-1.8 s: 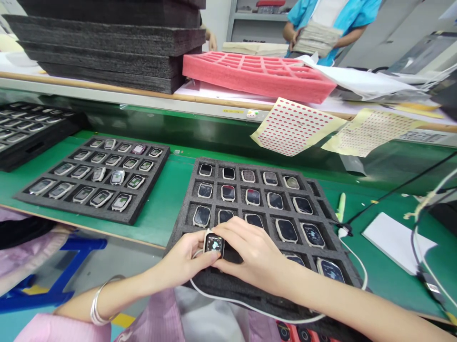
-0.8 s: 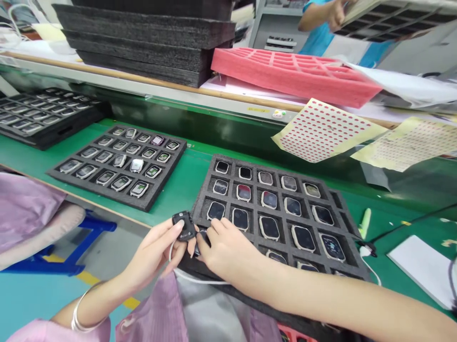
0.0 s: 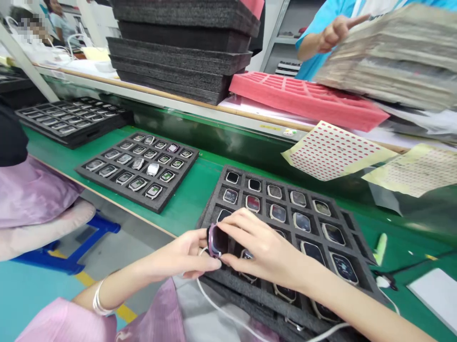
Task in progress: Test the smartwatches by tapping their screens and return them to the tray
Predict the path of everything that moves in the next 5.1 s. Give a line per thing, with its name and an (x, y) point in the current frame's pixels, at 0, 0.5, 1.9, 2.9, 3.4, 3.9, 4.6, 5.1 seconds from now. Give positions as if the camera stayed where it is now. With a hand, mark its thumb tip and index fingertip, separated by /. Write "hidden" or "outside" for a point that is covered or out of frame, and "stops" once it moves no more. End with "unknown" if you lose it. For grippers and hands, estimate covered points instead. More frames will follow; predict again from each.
purple smartwatch: (217, 240) (220, 240) (214, 249) hidden hidden (213, 242) (230, 231) (242, 219)
silver smartwatch: (246, 266) (246, 266) (246, 266) (246, 266) (246, 266) (246, 266) (252, 246) (253, 248)
dark gray foam watch tray: (278, 236) (278, 236) (278, 236) (278, 236) (278, 236) (282, 230) (293, 220) (293, 220)
left hand: (222, 259)/(227, 243) (231, 248)/(234, 245) (224, 255)/(227, 249) unknown
right hand: (229, 248)/(219, 231) (224, 250)/(217, 233) (217, 262)/(213, 237) unknown

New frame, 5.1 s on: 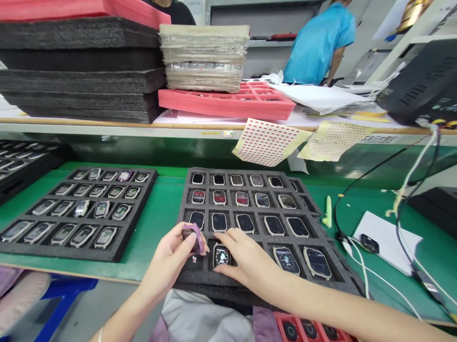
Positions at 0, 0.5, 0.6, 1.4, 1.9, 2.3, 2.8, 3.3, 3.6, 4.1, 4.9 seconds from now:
purple smartwatch: (194, 238) (204, 232) (205, 235) (204, 243) (206, 250) (205, 249) (203, 249) (202, 249) (201, 247) (208, 243) (208, 248)
silver smartwatch: (222, 256) (241, 230) (240, 229) (230, 245) (232, 249) (233, 247) (233, 247) (233, 248) (233, 247) (236, 240) (238, 244)
left hand: (197, 232)/(201, 233) (220, 235)/(211, 218) (220, 236)/(213, 221) (217, 244)/(213, 229) (214, 254)/(217, 237) (211, 255)/(215, 238) (211, 252)/(214, 235) (212, 250)/(214, 234) (212, 251)/(212, 233) (206, 241)/(213, 224) (208, 249)/(214, 227)
right hand: (217, 266)/(211, 240) (228, 231)/(226, 226) (229, 235)/(225, 217) (232, 244)/(220, 227) (232, 247)/(220, 232) (234, 246)/(222, 231) (235, 246)/(223, 230) (235, 247)/(223, 232) (236, 246)/(223, 230) (239, 238)/(228, 218) (235, 248)/(227, 221)

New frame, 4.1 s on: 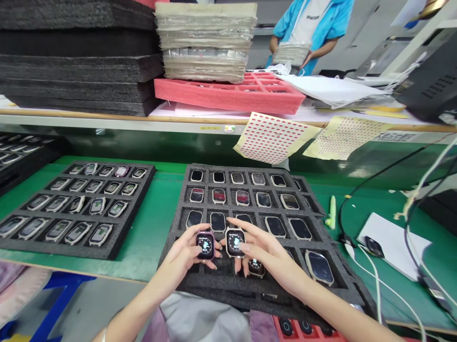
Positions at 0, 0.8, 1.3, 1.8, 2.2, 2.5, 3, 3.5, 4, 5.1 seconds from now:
purple smartwatch: (205, 245) (205, 250) (192, 251) (191, 248) (190, 249) (187, 257) (184, 262) stops
silver smartwatch: (235, 242) (237, 247) (222, 257) (222, 264) stops
silver smartwatch: (256, 266) (256, 266) (256, 266) (256, 266) (256, 266) (256, 266) (262, 267) (292, 280) (279, 273) (275, 277)
silver smartwatch: (288, 258) (288, 258) (288, 258) (283, 263) (281, 264) (286, 268) (318, 258) (330, 267) (315, 266) (312, 273)
left hand: (203, 244)/(211, 225) (204, 253)/(212, 229) (194, 248)/(200, 228) (196, 249)/(199, 229) (198, 257)/(195, 226) (193, 264)/(191, 234) (257, 264)/(254, 256) (284, 264)/(284, 260) (288, 276)/(277, 243) (279, 280)/(280, 251)
right hand: (238, 242)/(227, 219) (233, 253)/(226, 223) (230, 270)/(218, 236) (286, 263)/(277, 255) (285, 264)/(279, 248) (286, 267)/(284, 257) (319, 253)/(304, 228) (335, 266)/(318, 246) (322, 265)/(300, 240) (311, 277)/(295, 250)

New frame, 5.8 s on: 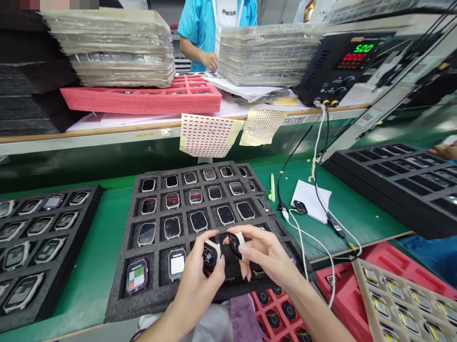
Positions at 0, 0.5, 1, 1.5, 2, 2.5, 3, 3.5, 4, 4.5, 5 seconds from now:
silver smartwatch: (211, 257) (211, 258) (210, 256) (213, 249) (215, 252) (212, 250) (213, 255) (212, 248) (211, 250) (214, 259) (214, 260)
silver smartwatch: (258, 233) (258, 233) (258, 233) (258, 233) (258, 233) (258, 233) (259, 238) (262, 226) (248, 231) (248, 235) (247, 237)
left hand: (220, 256)/(218, 234) (222, 255)/(215, 233) (225, 252)/(213, 227) (210, 246)/(213, 227) (214, 250)/(216, 230) (212, 250)/(211, 228) (216, 249)/(217, 232) (227, 258)/(215, 227) (226, 250)/(217, 231) (224, 261)/(223, 241) (224, 263)/(224, 243)
right hand: (240, 247)/(229, 230) (243, 251)/(231, 233) (246, 245)/(231, 224) (243, 235)/(233, 211) (242, 237)/(232, 216) (236, 262)/(224, 227) (258, 240)/(255, 229) (258, 221)/(250, 212) (252, 232)/(240, 213) (252, 237)/(239, 217) (251, 239)/(237, 221)

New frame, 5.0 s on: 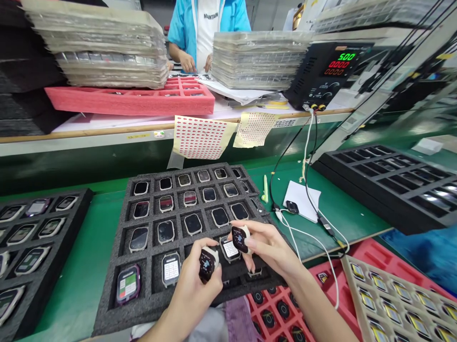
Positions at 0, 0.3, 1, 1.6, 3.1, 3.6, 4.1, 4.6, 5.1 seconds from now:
silver smartwatch: (208, 263) (208, 263) (206, 264) (212, 252) (207, 262) (210, 269) (208, 268) (207, 266) (207, 264)
left hand: (218, 265)/(218, 245) (217, 264)/(215, 244) (217, 262)/(212, 243) (209, 250)/(213, 230) (219, 263)/(215, 241) (219, 273)/(221, 250) (219, 270)/(219, 249) (220, 270)/(219, 250) (220, 264)/(215, 242)
right hand: (244, 240)/(230, 222) (244, 239)/(231, 221) (245, 239)/(231, 221) (244, 232)/(231, 213) (241, 244)/(228, 224) stops

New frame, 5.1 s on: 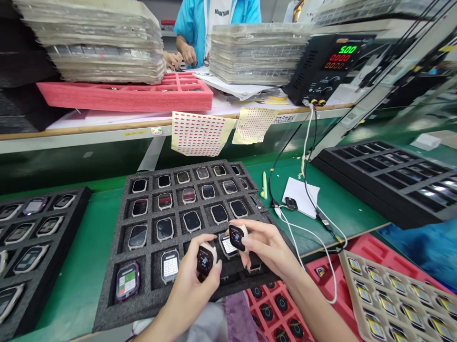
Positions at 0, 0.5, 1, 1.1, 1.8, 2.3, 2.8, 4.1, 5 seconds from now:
silver smartwatch: (206, 260) (212, 250) (213, 253) (212, 253) (215, 256) (215, 256) (205, 249) (205, 258) (205, 258)
silver smartwatch: (238, 237) (241, 233) (240, 236) (239, 236) (255, 238) (255, 237) (255, 237) hidden hidden
silver smartwatch: (239, 208) (239, 208) (239, 208) (239, 208) (239, 208) (238, 207) (240, 207) (226, 228) (227, 229)
left hand: (219, 260)/(214, 239) (213, 251)/(216, 231) (214, 252)/(215, 233) (213, 252)/(215, 234) (222, 255)/(219, 238) (226, 260)/(218, 239) (219, 252)/(210, 228) (218, 257)/(215, 237) (217, 259)/(215, 239)
right hand: (242, 239)/(228, 220) (243, 226)/(232, 215) (239, 231)/(230, 215) (237, 232)/(230, 215) (258, 253)/(246, 222) (235, 208)/(232, 203) (236, 203)/(230, 198) (233, 227)/(220, 215) (233, 228)/(220, 216)

